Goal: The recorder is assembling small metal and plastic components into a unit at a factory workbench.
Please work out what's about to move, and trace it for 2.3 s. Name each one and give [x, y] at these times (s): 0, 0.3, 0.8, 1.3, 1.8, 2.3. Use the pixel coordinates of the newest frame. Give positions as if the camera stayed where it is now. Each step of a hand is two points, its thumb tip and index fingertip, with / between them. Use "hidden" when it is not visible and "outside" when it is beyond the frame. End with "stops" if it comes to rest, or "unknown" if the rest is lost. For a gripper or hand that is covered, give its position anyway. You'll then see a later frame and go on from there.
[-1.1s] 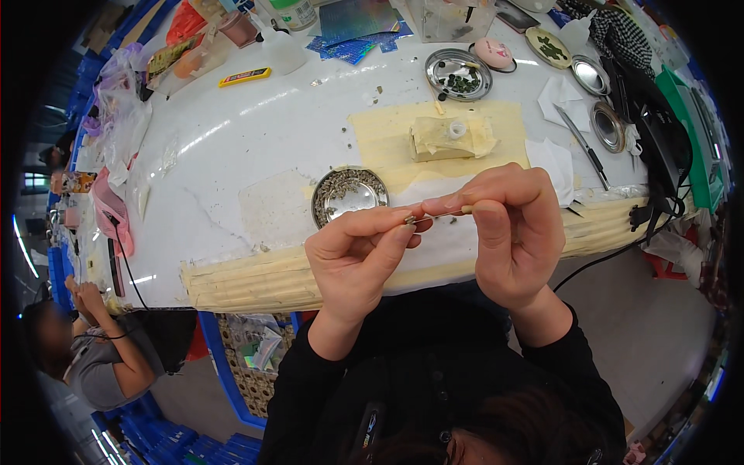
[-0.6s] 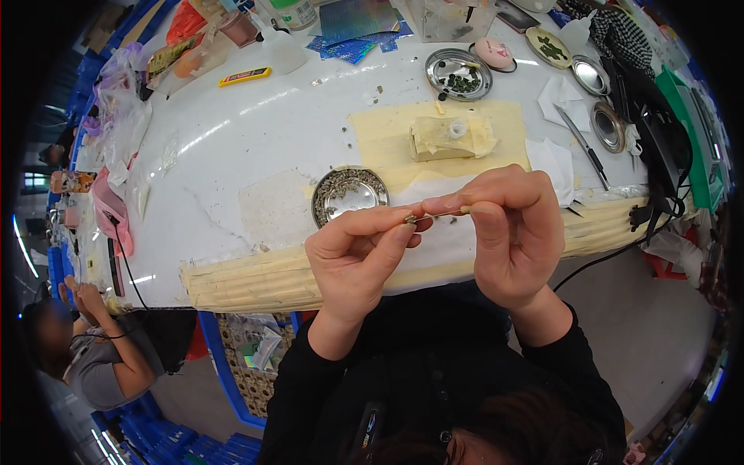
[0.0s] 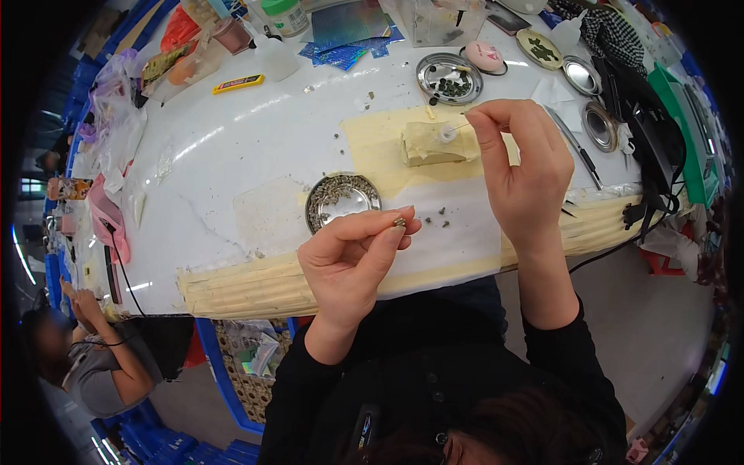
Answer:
small metal jewelry piece: [400, 222] [401, 228] [407, 225] [416, 229] stops
left hand: [391, 235]/[393, 219] [396, 238]/[389, 221] [400, 233]/[394, 221] [408, 234]/[403, 225] stops
right hand: [472, 119]/[482, 116] [435, 185]/[444, 176] [414, 233]/[418, 220] [422, 226]/[423, 222] stops

